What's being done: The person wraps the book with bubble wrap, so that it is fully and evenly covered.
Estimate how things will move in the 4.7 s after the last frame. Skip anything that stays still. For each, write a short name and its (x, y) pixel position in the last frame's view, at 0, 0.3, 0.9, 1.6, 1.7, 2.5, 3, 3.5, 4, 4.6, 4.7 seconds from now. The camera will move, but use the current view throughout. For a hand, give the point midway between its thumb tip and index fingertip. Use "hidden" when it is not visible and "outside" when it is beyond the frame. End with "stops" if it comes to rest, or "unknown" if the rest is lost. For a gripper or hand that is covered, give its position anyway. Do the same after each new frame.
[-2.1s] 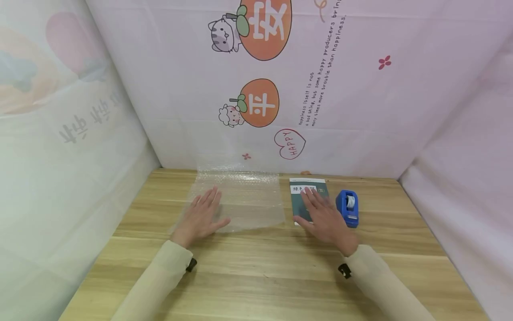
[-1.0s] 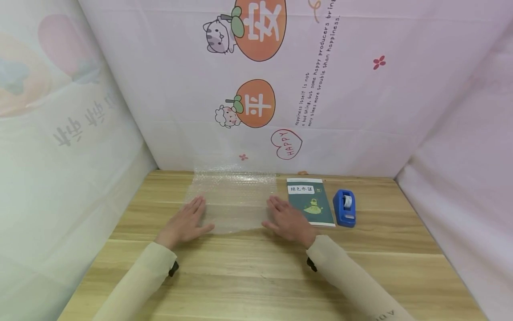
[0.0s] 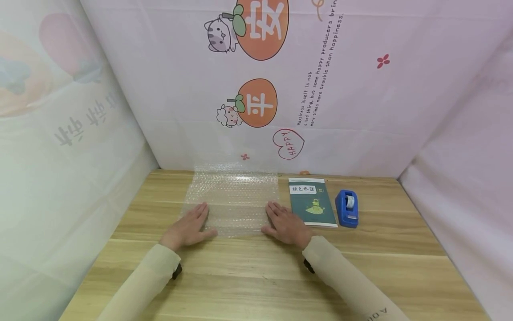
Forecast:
left hand: (217, 218) (219, 220) (225, 221) (216, 211) (214, 209) (218, 221) (224, 225) (227, 226) (230, 225) (226, 220) (225, 220)

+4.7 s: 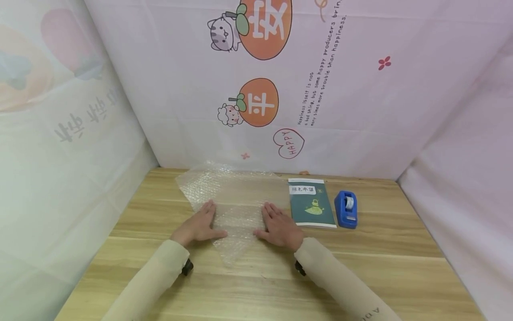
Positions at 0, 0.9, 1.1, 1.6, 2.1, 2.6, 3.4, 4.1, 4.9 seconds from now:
left hand: (225, 218) (229, 211) (237, 210) (266, 207) (288, 201) (295, 205) (297, 208) (301, 210) (306, 203)
right hand: (264, 218) (267, 213) (274, 210) (300, 205) (321, 200) (332, 200) (332, 205) stops

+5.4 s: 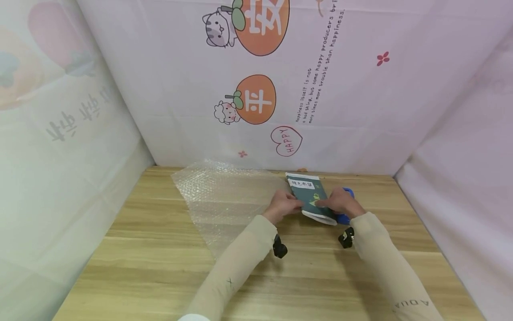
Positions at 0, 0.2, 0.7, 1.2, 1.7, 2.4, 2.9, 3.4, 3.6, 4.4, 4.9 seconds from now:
teal book: (311, 198) (310, 197) (309, 196) (309, 192) (306, 189) (296, 184) (276, 182) (254, 184) (246, 185) (232, 189) (231, 193)
left hand: (307, 205) (304, 203) (299, 200) (296, 199) (293, 197) (282, 193) (262, 192) (240, 194) (232, 194) (217, 198) (217, 202)
right hand: (329, 204) (330, 205) (334, 206) (332, 206) (328, 203) (318, 195) (297, 192) (275, 196) (267, 197) (252, 200) (251, 204)

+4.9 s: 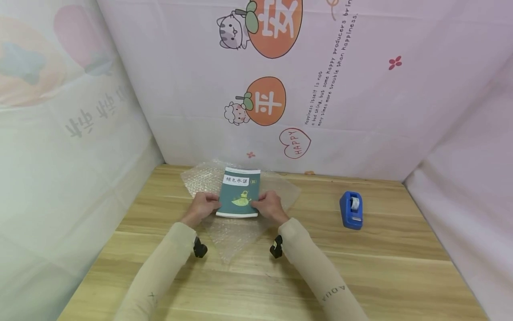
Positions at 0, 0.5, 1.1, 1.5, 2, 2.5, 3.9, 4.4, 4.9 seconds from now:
clear bubble wrap sheet: (239, 218) (239, 218) (239, 218) (239, 218) (239, 218) (238, 210) (246, 210) (257, 211) (267, 213)
teal book: (239, 193) (239, 194) (239, 195) (238, 194) (238, 195) (238, 195) (246, 196) (257, 198) (267, 200)
left hand: (225, 201) (225, 203) (222, 206) (221, 202) (218, 203) (219, 214) unknown
right hand: (258, 205) (258, 206) (257, 207) (260, 208) (262, 205) (267, 212) (278, 219) (289, 222) unknown

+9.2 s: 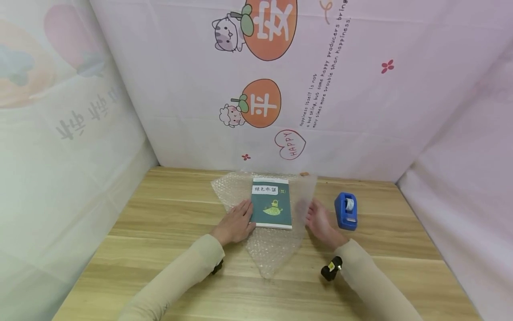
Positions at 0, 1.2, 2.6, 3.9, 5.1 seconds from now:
left hand: (258, 213) (256, 215) (256, 213) (261, 210) (243, 186)
right hand: (314, 198) (289, 202) (277, 219) (283, 217) (285, 221)

